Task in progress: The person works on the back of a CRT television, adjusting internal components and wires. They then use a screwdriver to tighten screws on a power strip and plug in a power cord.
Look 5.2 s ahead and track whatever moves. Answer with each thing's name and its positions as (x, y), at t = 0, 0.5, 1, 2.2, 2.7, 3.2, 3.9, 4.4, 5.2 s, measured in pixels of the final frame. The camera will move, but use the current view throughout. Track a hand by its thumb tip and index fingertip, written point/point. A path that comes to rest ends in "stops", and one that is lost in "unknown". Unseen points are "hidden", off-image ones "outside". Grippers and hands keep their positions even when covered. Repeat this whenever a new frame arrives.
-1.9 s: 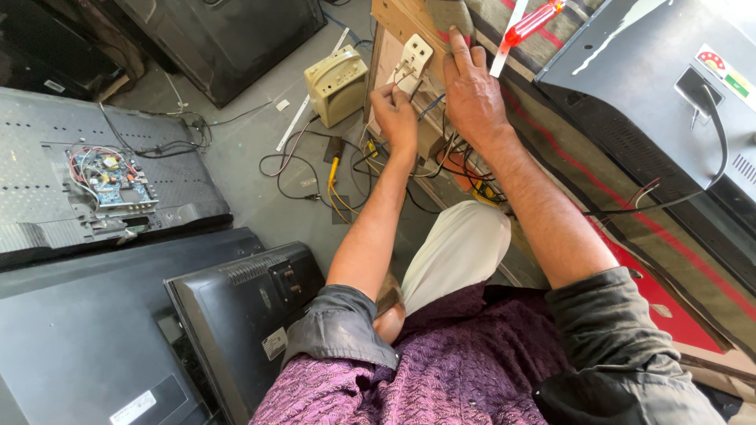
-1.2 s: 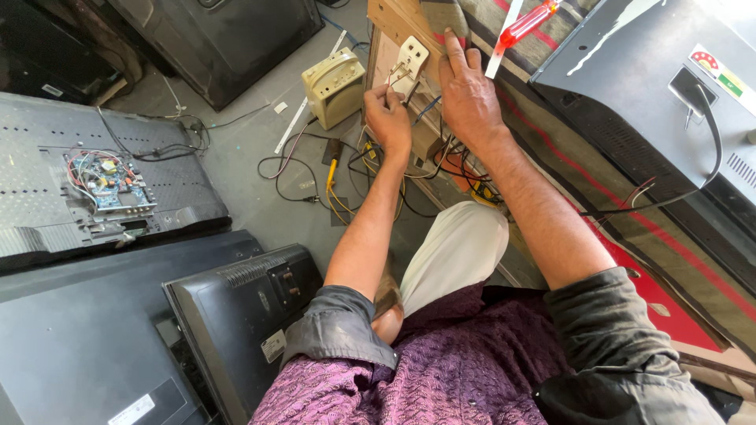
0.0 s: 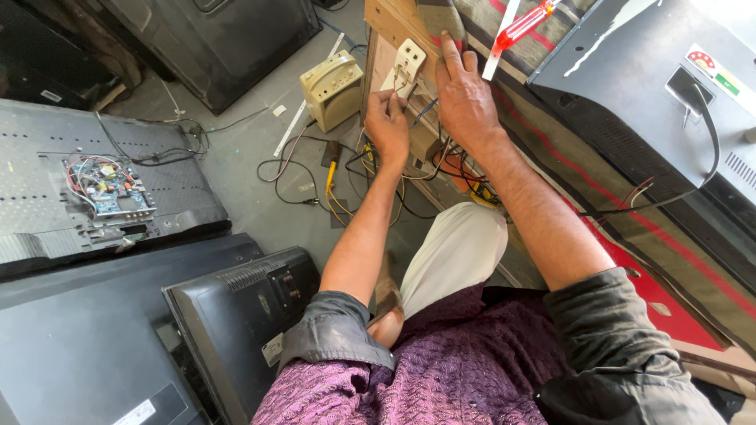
large red-orange screwdriver: (529, 21) (529, 21) (529, 21) (547, 20) (413, 133) (493, 114) (467, 162) (459, 147) (460, 144)
olive striped cloth: (572, 168) (572, 167) (574, 168) (569, 152) stops
right hand: (444, 83)/(441, 53) (446, 86)/(443, 56) (447, 87)/(443, 50) (557, 40)/(557, 6) (428, 193)/(413, 172) (493, 148)/(514, 135) (479, 199)/(479, 190) (465, 170)/(476, 166) (469, 168)/(480, 163)

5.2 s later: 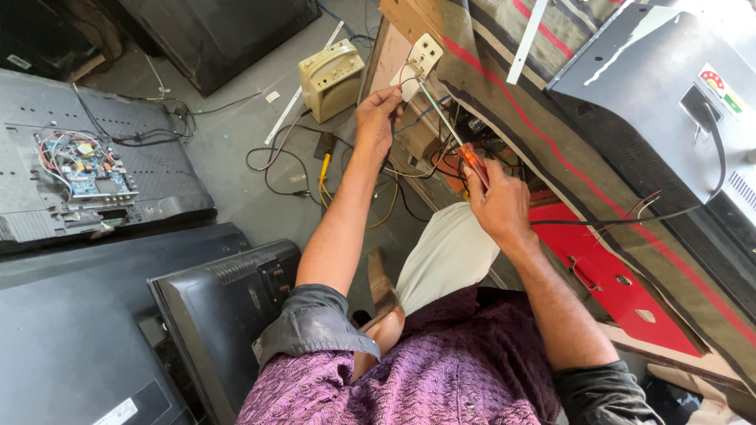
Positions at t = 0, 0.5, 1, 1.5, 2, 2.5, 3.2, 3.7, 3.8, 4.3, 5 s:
large red-orange screwdriver: (461, 145) (458, 144) (457, 144) (459, 142) (460, 146) (463, 143) outside outside outside (576, 11) (576, 11)
small red screwdriver: hidden hidden hidden hidden hidden hidden hidden hidden hidden outside (523, 76)
right hand: (468, 170)/(479, 165) (463, 173)/(475, 163) (465, 170)/(476, 164) (468, 170)/(479, 159) (471, 171)/(480, 162) (467, 169)/(479, 158) (628, 7)/outside outside outside outside (527, 101)/(532, 102)

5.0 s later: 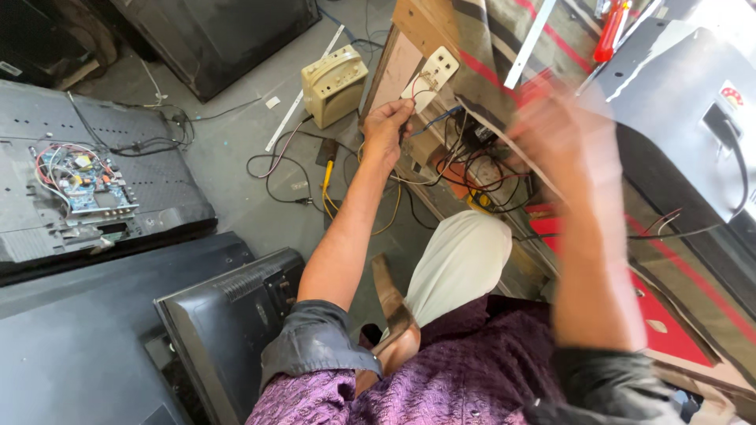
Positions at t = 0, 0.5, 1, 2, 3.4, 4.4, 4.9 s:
small red screwdriver: (537, 89) (428, 123) (423, 121) (413, 117) (413, 115) (473, 170) (484, 173)
black power cord with red and black wire ends: (412, 99) (413, 98) (412, 99) (406, 102) (404, 102) (452, 142) (475, 158)
left hand: (412, 96)/(414, 96) (415, 95)/(418, 96) (412, 93)/(417, 97) (405, 95)/(409, 99) (407, 95)/(409, 97) (432, 88)/(414, 49) (430, 83)/(411, 58)
right hand: (541, 115)/(546, 115) (423, 119)/(416, 132) (418, 118)/(408, 127) (414, 106)/(400, 115) (413, 113)/(399, 121) (463, 179)/(459, 171) (472, 177)/(467, 180)

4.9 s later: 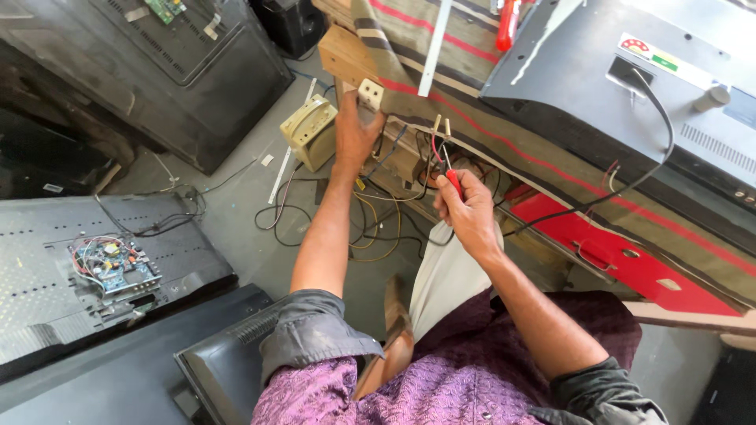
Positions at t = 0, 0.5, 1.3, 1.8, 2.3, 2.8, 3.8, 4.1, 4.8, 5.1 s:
small red screwdriver: (451, 174) (463, 184) (433, 165) (502, 204) (505, 199) (508, 205) (528, 190) (534, 192) (509, 191) (506, 189)
white power strip: (369, 102) (362, 102) (366, 188) (424, 201) (453, 203) (469, 210) (470, 210) (466, 209) (462, 216) (464, 217)
black power cord with red and black wire ends: (439, 162) (447, 174) (425, 166) (475, 202) (478, 201) (488, 201) (499, 212) (491, 221) (482, 209) (482, 210)
left hand: (386, 106)/(363, 90) (374, 112)/(357, 87) (379, 195)/(362, 174) (429, 213)/(420, 175) (449, 221)/(447, 177) (458, 226)/(463, 184) (465, 229)/(465, 186) (461, 229)/(461, 185) (455, 235)/(456, 192) (459, 234)/(459, 195)
right hand: (441, 179)/(438, 184) (453, 190)/(447, 178) (426, 173)/(415, 168) (470, 206)/(471, 206) (475, 208)/(484, 210) (482, 212)/(500, 211) (500, 192)/(493, 194) (502, 195)/(492, 192) (480, 202)/(484, 207) (482, 208)/(490, 208)

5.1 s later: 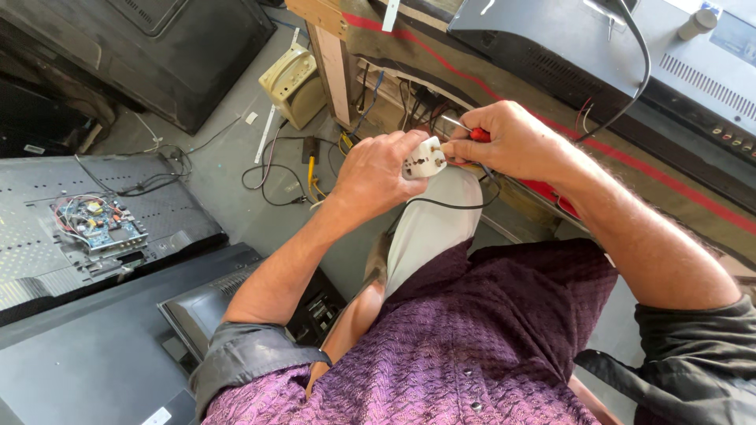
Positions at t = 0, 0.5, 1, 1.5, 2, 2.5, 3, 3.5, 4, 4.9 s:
small red screwdriver: (472, 132) (462, 139) (498, 118) (482, 156) (479, 159) (459, 156) (453, 157) (445, 156) (418, 170) hidden
white power strip: (424, 159) (432, 169) (431, 152) (430, 152) (429, 155) (421, 157) (416, 157) (398, 175) (379, 170) (390, 144)
black power cord with red and black wire ends: (449, 155) (450, 158) (460, 145) (458, 150) (452, 154) (441, 155) (431, 156) (423, 157) (406, 156) (392, 142)
left hand: (425, 180)/(425, 140) (435, 187)/(437, 147) (440, 170)/(430, 128) (459, 170)/(431, 135) (449, 162)/(435, 140) (422, 149)/(427, 145) (410, 148)/(419, 149) (400, 156)/(405, 160) (387, 149)/(382, 144) (387, 132)/(383, 108)
right hand: (447, 152)/(457, 153) (445, 158)/(456, 154) (463, 129)/(468, 121) (456, 150)/(454, 138) (452, 148)/(454, 143) (437, 147)/(442, 148) (428, 146)/(441, 129) (426, 166)/(414, 160) (424, 169)/(434, 170) (409, 181)/(392, 146)

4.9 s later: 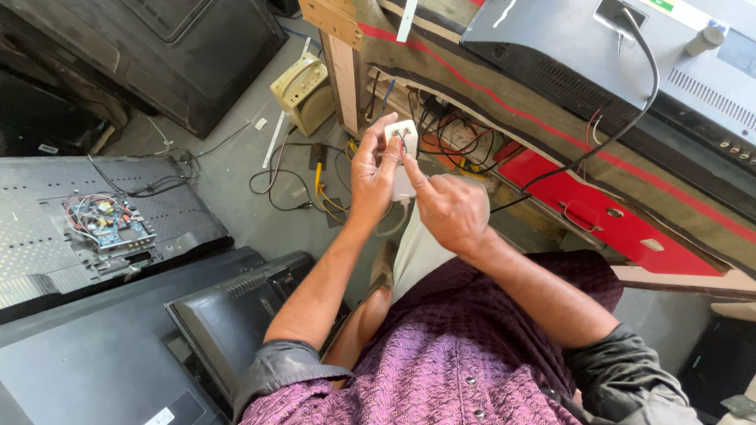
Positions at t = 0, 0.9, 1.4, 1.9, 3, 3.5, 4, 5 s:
small red screwdriver: hidden (442, 143) (439, 159) (423, 161) (380, 95) (417, 47) (402, 54) hidden
white power strip: (402, 153) (409, 144) (408, 154) (386, 148) (347, 87) (358, 63) (357, 56) (351, 55)
black power cord with red and black wire ends: (404, 151) (410, 156) (415, 168) (397, 153) (343, 102) (350, 73) (349, 65) (345, 69)
left hand: (399, 141)/(396, 118) (401, 142)/(405, 119) (401, 150)/(400, 121) (372, 135)/(381, 110) (363, 104)/(337, 83) (372, 75)/(346, 53) (372, 67)/(345, 47) (373, 63)/(340, 39)
right hand: (420, 190)/(404, 156) (418, 138)/(411, 134) (417, 148)/(409, 139) (394, 160)/(399, 132) (362, 93)/(366, 82) (419, 48)/outside (399, 57)/(403, 28) (404, 94)/(406, 57)

